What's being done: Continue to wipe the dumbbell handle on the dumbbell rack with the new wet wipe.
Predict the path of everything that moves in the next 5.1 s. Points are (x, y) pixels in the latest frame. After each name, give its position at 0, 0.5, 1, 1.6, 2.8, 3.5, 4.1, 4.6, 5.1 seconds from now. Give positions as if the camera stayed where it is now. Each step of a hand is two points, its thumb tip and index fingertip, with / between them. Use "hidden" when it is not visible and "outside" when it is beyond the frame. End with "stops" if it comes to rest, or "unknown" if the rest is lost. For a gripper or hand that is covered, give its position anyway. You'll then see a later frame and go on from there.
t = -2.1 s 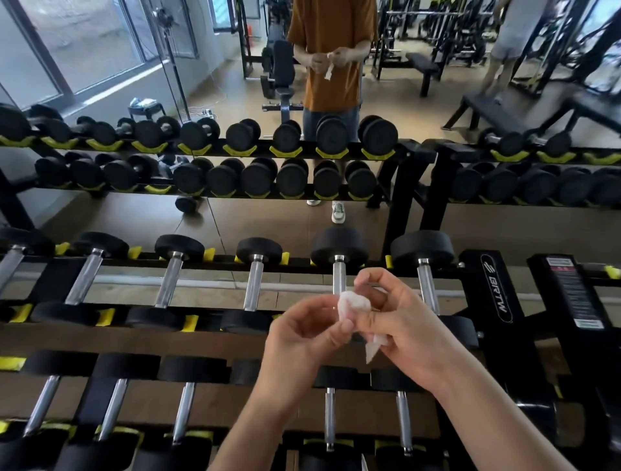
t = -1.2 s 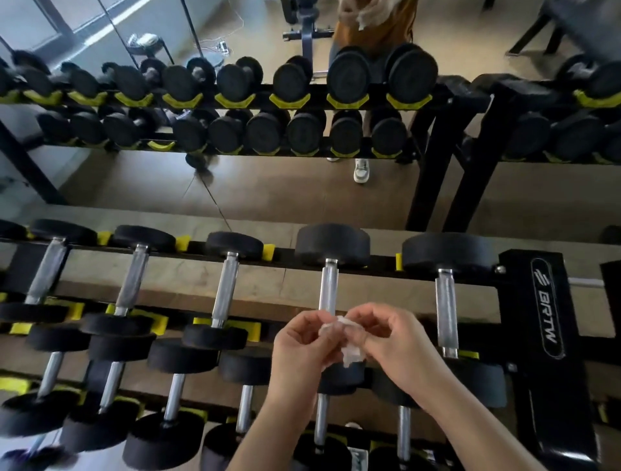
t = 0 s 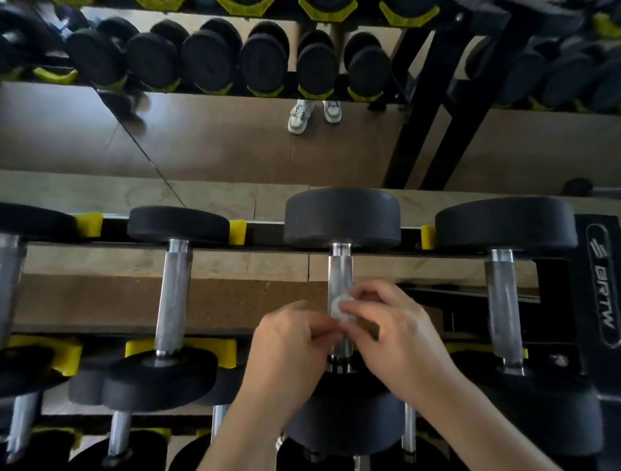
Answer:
white wet wipe: (343, 308) (330, 283) (347, 264) (326, 314) (339, 261) (333, 346) (355, 309) (361, 289) (349, 291)
left hand: (335, 326)/(344, 325) (375, 401)/(327, 355) (380, 402)/(326, 360) (382, 405)/(312, 341) (325, 254)/(328, 253) (327, 344)/(329, 348) (349, 284)/(353, 286) (350, 286)/(369, 276) (365, 358)/(361, 350)
right hand: (341, 323)/(337, 305) (341, 282)/(334, 273) (362, 266)/(354, 262) (336, 309)/(332, 315) (348, 261)/(347, 251) (377, 345)/(360, 331) (359, 340)/(363, 311) (350, 286)/(352, 265) (358, 285)/(355, 281)

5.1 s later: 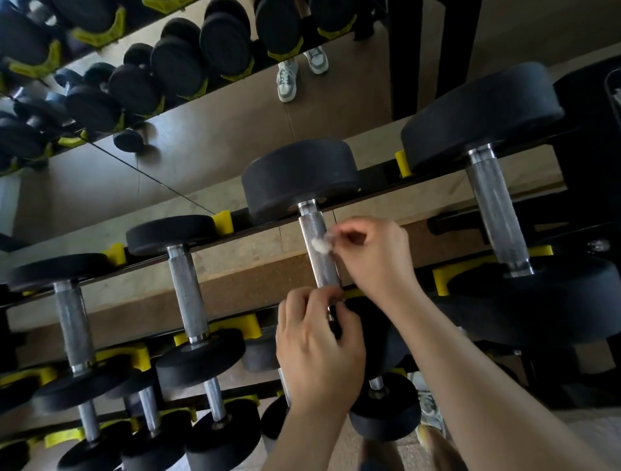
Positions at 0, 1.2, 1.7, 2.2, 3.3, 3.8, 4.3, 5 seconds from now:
white wet wipe: (322, 245) (340, 305) (327, 254) (318, 236) (291, 260) (298, 230) (313, 214) (341, 266)
left hand: (341, 302)/(342, 295) (380, 338)/(284, 304) (376, 334)/(284, 298) (372, 334)/(296, 300) (302, 267)/(288, 237) (291, 224)/(289, 221) (308, 208)/(310, 207) (329, 261)/(334, 263)
right hand: (330, 237)/(325, 234) (327, 310)/(340, 296) (323, 250)/(324, 246) (318, 234)/(316, 228) (300, 253)/(300, 244) (304, 239)/(304, 222) (323, 224)/(316, 215) (359, 273)/(348, 256)

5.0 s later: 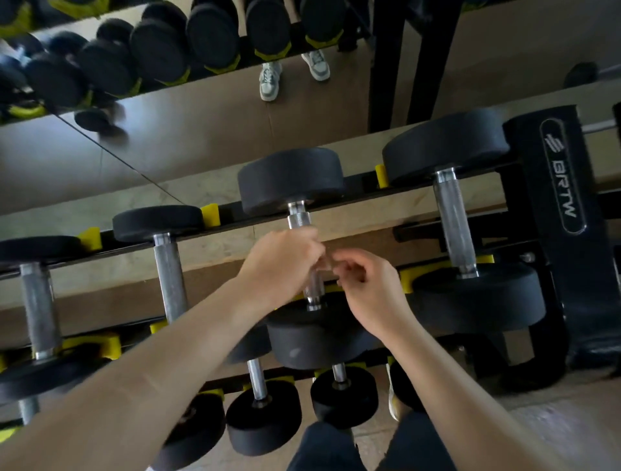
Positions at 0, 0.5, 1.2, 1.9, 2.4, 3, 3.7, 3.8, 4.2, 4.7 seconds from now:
white wet wipe: (324, 262) (313, 273) (323, 291) outside outside outside (532, 268) (515, 254) (473, 216) (455, 184)
left hand: (314, 257)/(318, 258) (308, 271)/(308, 271) (322, 291)/(320, 292) (562, 343)/(572, 331) outside outside (542, 299)/(518, 298) (518, 277)/(498, 276) (464, 223)/(466, 222) (463, 229)/(451, 197)
right hand: (341, 269)/(332, 254) (314, 281)/(311, 260) (329, 285)/(318, 254) outside outside (617, 425)/(592, 371) (529, 236)/(513, 239) (518, 225)/(509, 224) (468, 203)/(464, 194) (461, 215)/(449, 196)

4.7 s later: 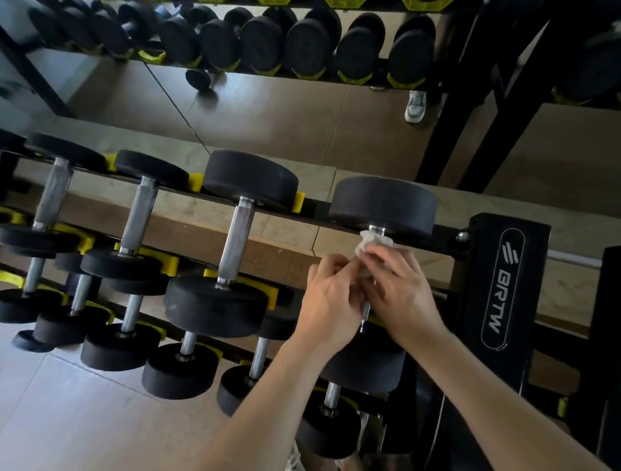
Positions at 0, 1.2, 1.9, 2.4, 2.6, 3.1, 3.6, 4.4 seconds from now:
white wet wipe: (372, 242) (370, 277) (367, 281) (360, 295) (344, 307) (340, 315) (343, 283) (390, 242)
left hand: (358, 282)/(364, 251) (364, 268)/(367, 269) (361, 322)/(327, 286) (375, 345)/(329, 285) (376, 344)/(327, 284) (373, 345)/(316, 284) (378, 350)/(317, 281) (382, 245)/(379, 236)
right hand: (364, 270)/(365, 250) (363, 289)/(373, 261) (368, 285)/(373, 289) (356, 303)/(351, 301) (354, 328)/(341, 320) (365, 328)/(353, 324) (359, 285)/(347, 278) (390, 246)/(394, 246)

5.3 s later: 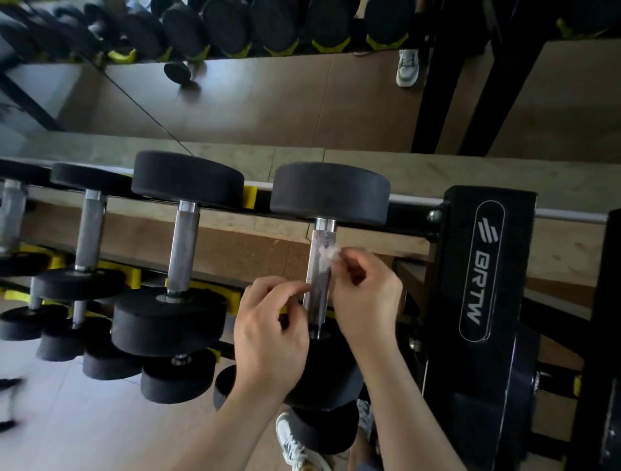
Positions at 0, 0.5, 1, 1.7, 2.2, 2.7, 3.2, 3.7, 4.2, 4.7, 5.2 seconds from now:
white wet wipe: (330, 253) (327, 276) (308, 251) (294, 290) (294, 270) (302, 297) (310, 323) (307, 230) (346, 248) (345, 279) (341, 262)
left hand: (291, 298)/(305, 284) (283, 309)/(304, 290) (285, 311)/(294, 279) (278, 313)/(285, 277) (282, 309)/(290, 288) (314, 324)/(323, 309) (308, 321)/(307, 318) (310, 235)/(307, 235) (338, 255)/(345, 255) (318, 274)/(330, 278) (336, 258)/(334, 250)
right hand: (333, 258)/(330, 253) (339, 268)/(334, 267) (311, 255)/(315, 261) (296, 283)/(305, 294) (300, 268)/(310, 281) (319, 337)/(299, 333) (362, 337)/(336, 335) (343, 306)/(323, 298) (346, 289)/(335, 280) (367, 292)/(357, 277) (334, 268)/(336, 241)

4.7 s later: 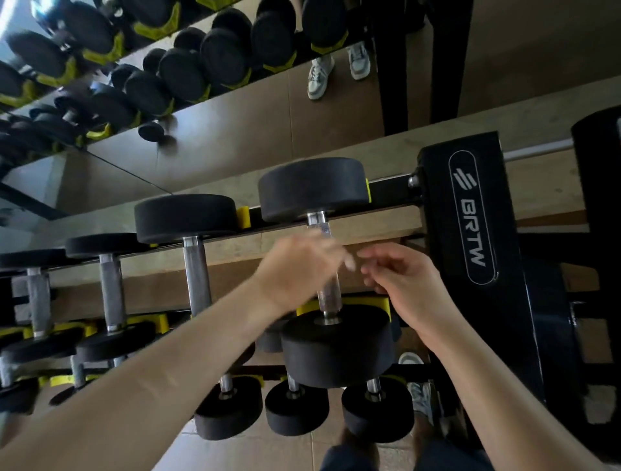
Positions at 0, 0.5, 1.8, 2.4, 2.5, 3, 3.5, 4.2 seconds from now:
white wet wipe: (348, 261) (340, 246) (344, 312) (334, 315) (346, 316) outside outside outside
left hand: (323, 264)/(335, 264) (333, 243)/(330, 238) (345, 306)/(338, 306) (329, 310)/(328, 307) (348, 312)/(342, 315) outside outside outside
right hand: (371, 266)/(357, 254) (335, 252)/(329, 229) (355, 302)/(341, 289) (348, 307)/(333, 309) (344, 313)/(338, 305) outside outside outside

